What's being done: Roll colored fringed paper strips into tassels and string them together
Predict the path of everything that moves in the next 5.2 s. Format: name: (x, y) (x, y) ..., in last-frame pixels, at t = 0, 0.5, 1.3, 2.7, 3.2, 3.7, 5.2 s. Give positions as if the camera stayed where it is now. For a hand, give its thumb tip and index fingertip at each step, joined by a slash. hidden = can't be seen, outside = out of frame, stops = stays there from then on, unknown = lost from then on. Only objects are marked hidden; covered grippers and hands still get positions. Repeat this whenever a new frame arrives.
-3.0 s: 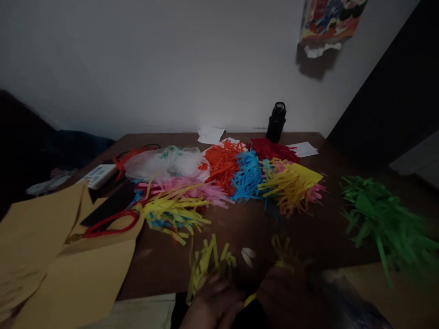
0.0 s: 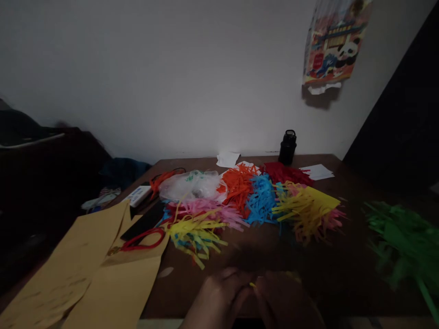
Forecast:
yellow fringed paper tassel: (252, 285) (253, 304) (258, 304) hidden hidden hidden hidden
left hand: (246, 290)/(259, 283) (259, 309)/(263, 317) (257, 302)/(253, 309) unknown
right hand: (253, 297)/(256, 290) (264, 303)/(265, 313) (268, 309)/(266, 317) (430, 250)/(418, 242) (433, 258)/(420, 248) outside/(427, 260) (413, 257)/(402, 256)

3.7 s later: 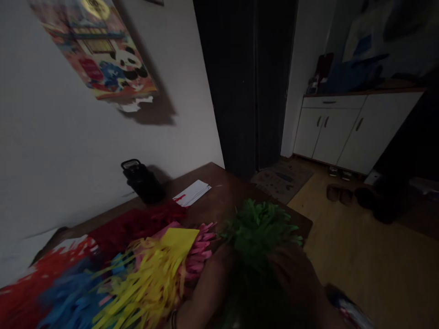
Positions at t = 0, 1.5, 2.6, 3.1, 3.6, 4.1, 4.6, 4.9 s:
green fringed paper strip: hidden hidden hidden hidden (255, 253) (273, 210) (325, 193) (261, 294)
left hand: (247, 256)/(249, 249) (240, 268)/(247, 270) (228, 263)/(238, 252) (224, 260)/(231, 248) (218, 262)/(226, 251) (209, 260)/(204, 271) (218, 235)/(214, 225) (249, 315)/(227, 263)
right hand: (274, 261)/(267, 260) (261, 263)/(255, 270) (248, 260)/(231, 246) (232, 254)/(224, 254) (232, 234)/(234, 239) (288, 189)/(289, 190) (360, 187)/(349, 184) (313, 305)/(280, 283)

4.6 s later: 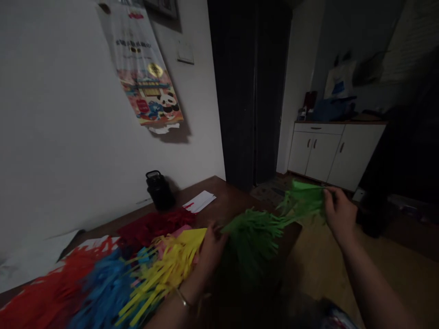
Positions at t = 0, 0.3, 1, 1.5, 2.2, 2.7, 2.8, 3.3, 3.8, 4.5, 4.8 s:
green fringed paper strip: (306, 197) (263, 240) outside outside outside outside outside outside outside outside outside
left hand: (229, 228)/(225, 222) (256, 257)/(247, 219) outside unknown
right hand: (326, 191)/(322, 191) (288, 240)/(273, 237) outside (228, 275)/(220, 288) unknown

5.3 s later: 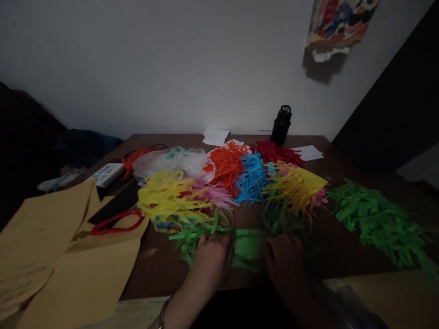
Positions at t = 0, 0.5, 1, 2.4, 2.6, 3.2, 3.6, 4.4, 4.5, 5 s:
green fringed paper strip: (248, 247) (242, 244) (240, 244) (242, 241) (243, 242) (248, 240) (243, 238) (250, 242) (251, 242) (247, 238)
left hand: (230, 244)/(230, 248) (210, 226)/(220, 216) (205, 228)/(211, 228) (236, 246)/(242, 242) (233, 252)/(240, 249) (230, 234)/(229, 236) (230, 236)/(233, 231) (232, 246)/(233, 248) (233, 244)/(233, 243) (240, 250)/(240, 250)
right hand: (268, 244)/(264, 249) (266, 240)/(265, 244) (268, 236)/(267, 243) (253, 246)/(243, 236) (260, 252)/(248, 247) (267, 237)/(266, 241) (252, 241)/(251, 250) (269, 242)/(268, 245) (269, 240)/(268, 243) (250, 243)/(251, 252)

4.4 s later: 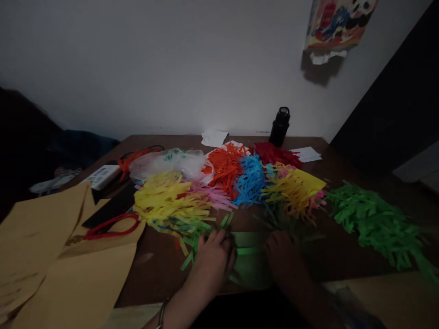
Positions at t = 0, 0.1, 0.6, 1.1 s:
right hand: (268, 244)/(267, 248) (269, 243)/(267, 246) (249, 246)/(250, 255) (265, 244)/(262, 253)

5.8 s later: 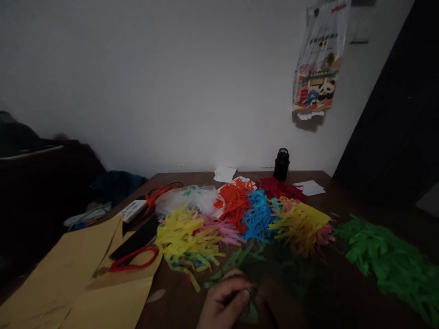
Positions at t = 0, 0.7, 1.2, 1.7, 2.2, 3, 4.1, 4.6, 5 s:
green fringed paper strip: (254, 294) (251, 309) outside (192, 223) stops
green fringed paper strip: (264, 267) (264, 267) (264, 267) (262, 286) (259, 292) (264, 275) (261, 267) (261, 270) (258, 267)
left hand: (246, 291)/(253, 291) (245, 299)/(244, 312) (226, 320)/outside (178, 253)/(158, 235) (217, 277)/(216, 264) outside (244, 318)/(248, 328) (240, 276)/(244, 268) (229, 280)/(238, 266)

